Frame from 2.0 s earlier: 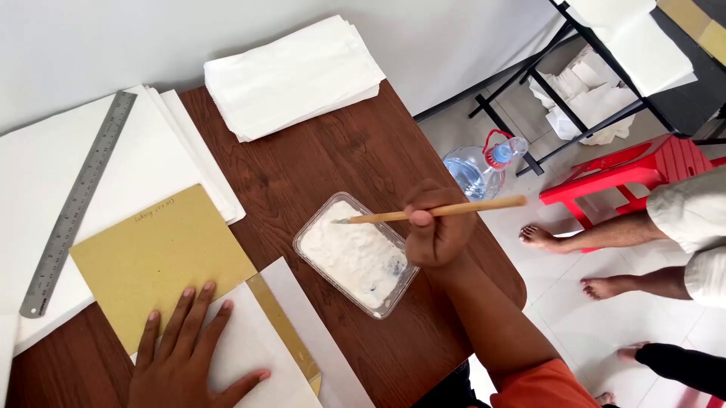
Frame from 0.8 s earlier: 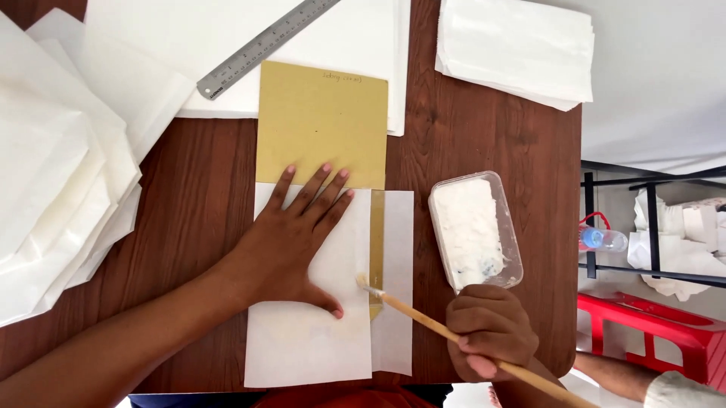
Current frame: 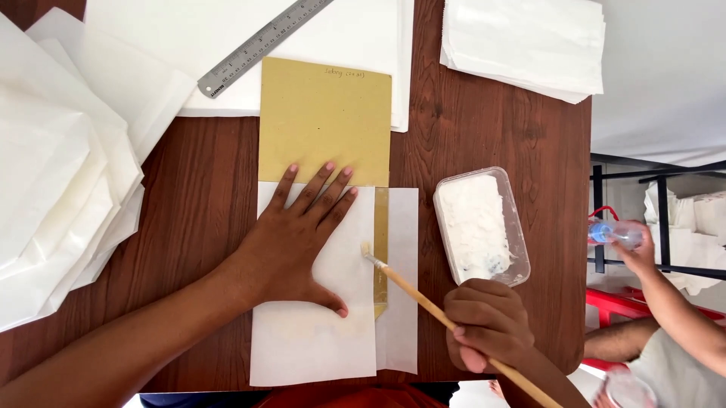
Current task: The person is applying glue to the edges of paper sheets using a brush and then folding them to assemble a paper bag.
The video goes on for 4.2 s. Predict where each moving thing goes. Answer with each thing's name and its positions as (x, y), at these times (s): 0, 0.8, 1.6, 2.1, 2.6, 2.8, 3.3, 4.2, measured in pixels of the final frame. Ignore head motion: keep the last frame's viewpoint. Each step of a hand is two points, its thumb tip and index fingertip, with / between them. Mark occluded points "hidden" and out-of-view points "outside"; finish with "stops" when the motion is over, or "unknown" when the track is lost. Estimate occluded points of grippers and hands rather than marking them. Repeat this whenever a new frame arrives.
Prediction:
wooden glue brush: (465, 337) (516, 355) (492, 344) (652, 311) (619, 266) (644, 273) (636, 256) (577, 282)
left hand: (348, 319)/(355, 189) (348, 319)/(357, 188) (347, 318)/(359, 187) (351, 314)/(364, 193) (331, 226)/(357, 191) (327, 222)/(354, 192) (350, 317)/(364, 195) (349, 324)/(365, 197)
right hand: (472, 359)/(466, 335) (520, 368)/(489, 344) (475, 350)/(459, 332) (679, 328)/(638, 298) (624, 258)/(575, 256) (651, 268)/(602, 259) (641, 251)/(602, 238) (602, 286)/(567, 276)

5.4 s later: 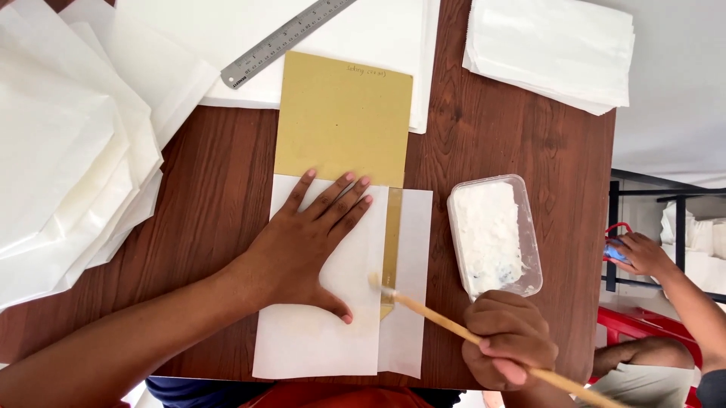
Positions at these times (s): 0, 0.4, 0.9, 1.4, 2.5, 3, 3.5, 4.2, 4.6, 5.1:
wooden glue brush: (499, 349) (519, 351) (541, 330) (515, 344) (684, 271) (677, 274) (657, 279) (529, 336) (488, 352) (517, 337)
left hand: (352, 327)/(369, 197) (354, 325)/(371, 197) (353, 327)/(369, 194) (352, 327)/(369, 194) (337, 215)/(365, 187) (333, 214)/(363, 184) (347, 319)/(380, 196) (354, 326)/(373, 195) stops
right hand: (516, 367)/(493, 347) (529, 364)/(504, 339) (548, 335)/(529, 318) (517, 346)/(488, 334) (695, 266)/(640, 255) (687, 270)/(633, 260) (720, 277)/(660, 275) (533, 333)/(509, 337) (477, 343)/(500, 367) (516, 336)/(488, 340)

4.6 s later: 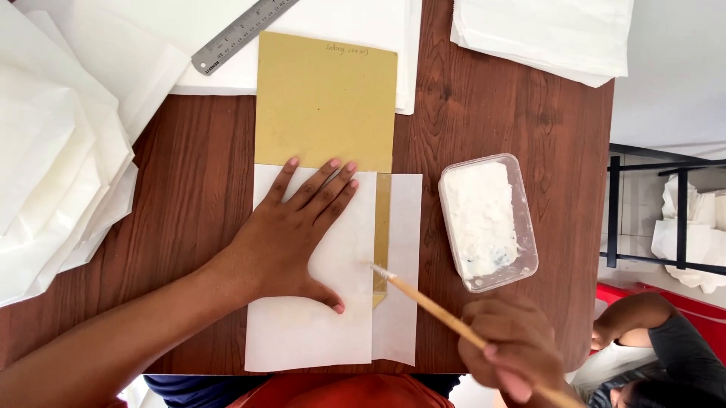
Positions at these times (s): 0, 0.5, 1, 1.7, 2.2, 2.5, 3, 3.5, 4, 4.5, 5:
wooden glue brush: (476, 340) (505, 325) (440, 349) (526, 331) (470, 376) (521, 356) (602, 382) (648, 257) (661, 285) (570, 385) (453, 392)
right hand: (465, 331)/(489, 355) (503, 324)/(476, 329) (457, 375)/(455, 364) (527, 334)/(501, 313) (489, 401)/(480, 384) (547, 385)/(511, 352) (612, 393)/(552, 360) (666, 257)/(616, 240) outside/(675, 287) (491, 343)/(542, 383) (456, 400)/(494, 401)

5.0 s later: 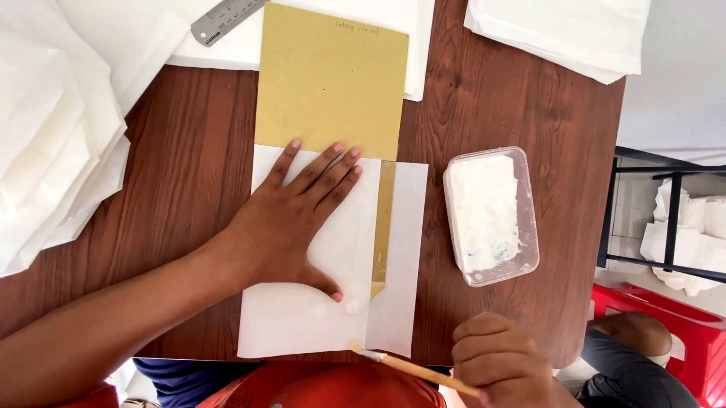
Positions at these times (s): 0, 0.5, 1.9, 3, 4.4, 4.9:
wooden glue brush: (454, 384) (452, 386) (433, 378) (446, 361) (512, 196) (509, 195)
left hand: (342, 305)/(357, 167) (342, 304)/(359, 166) (343, 302)/(360, 165) (341, 299)/(361, 163) (338, 282)/(348, 173) (327, 271)/(337, 167)
right hand: (457, 393)/(494, 394) (459, 393)/(477, 392) (445, 384)/(458, 378) (451, 363)/(466, 367) (557, 163)/(573, 185) (399, 299)/(411, 277)

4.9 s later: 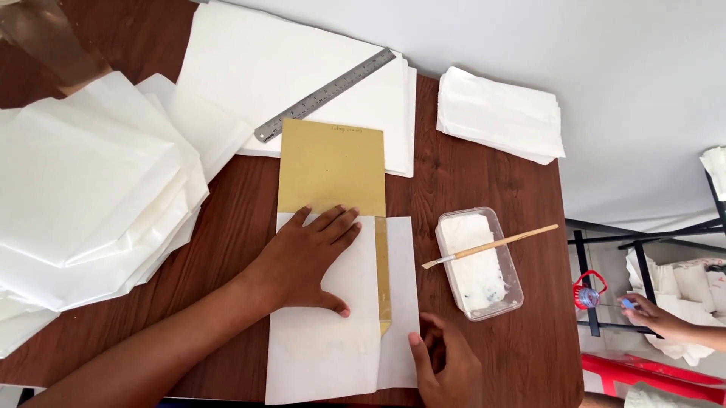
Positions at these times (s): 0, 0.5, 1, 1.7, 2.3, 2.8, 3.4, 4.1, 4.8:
left hand: (349, 317)/(356, 227) (348, 313)/(356, 226) (348, 313)/(355, 224) (362, 257)/(365, 219) (362, 269)/(360, 223) (362, 299)/(359, 222) (353, 335)/(362, 220) stops
right hand: (414, 336)/(421, 319) (377, 301)/(392, 314) (371, 295)/(388, 304) (369, 300)/(383, 304) (376, 378)/(388, 373) (379, 378)/(396, 364) (384, 372)/(380, 378) (382, 382)/(386, 390) (377, 378)/(374, 388)

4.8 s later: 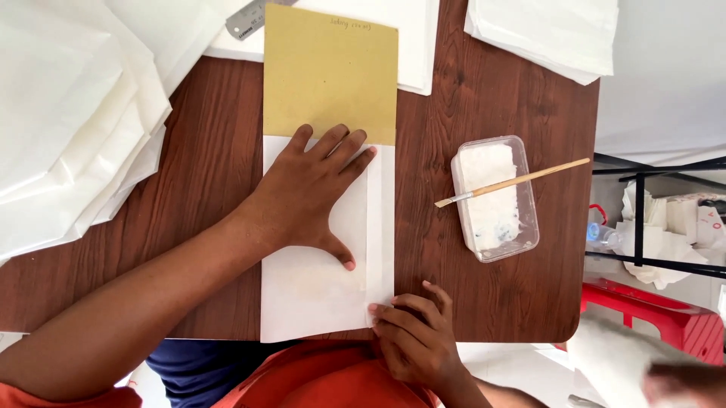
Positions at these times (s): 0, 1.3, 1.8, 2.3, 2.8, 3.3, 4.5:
white paper sheet folded into a bag: (328, 238) (322, 245) (324, 250) (338, 246) (329, 250) (326, 250) (316, 249)
left hand: (352, 273)/(367, 149) (334, 167)/(362, 153) (319, 168)/(382, 151) (314, 346)/(364, 288) (270, 327)/(322, 291) (267, 299)/(327, 251) (321, 238)/(315, 239)
right hand: (380, 321)/(377, 331) (329, 389)/(352, 294) (401, 405)/(391, 335) (452, 312)/(441, 289) (451, 311)/(436, 292) (432, 306)/(418, 295) (342, 234)/(344, 235)

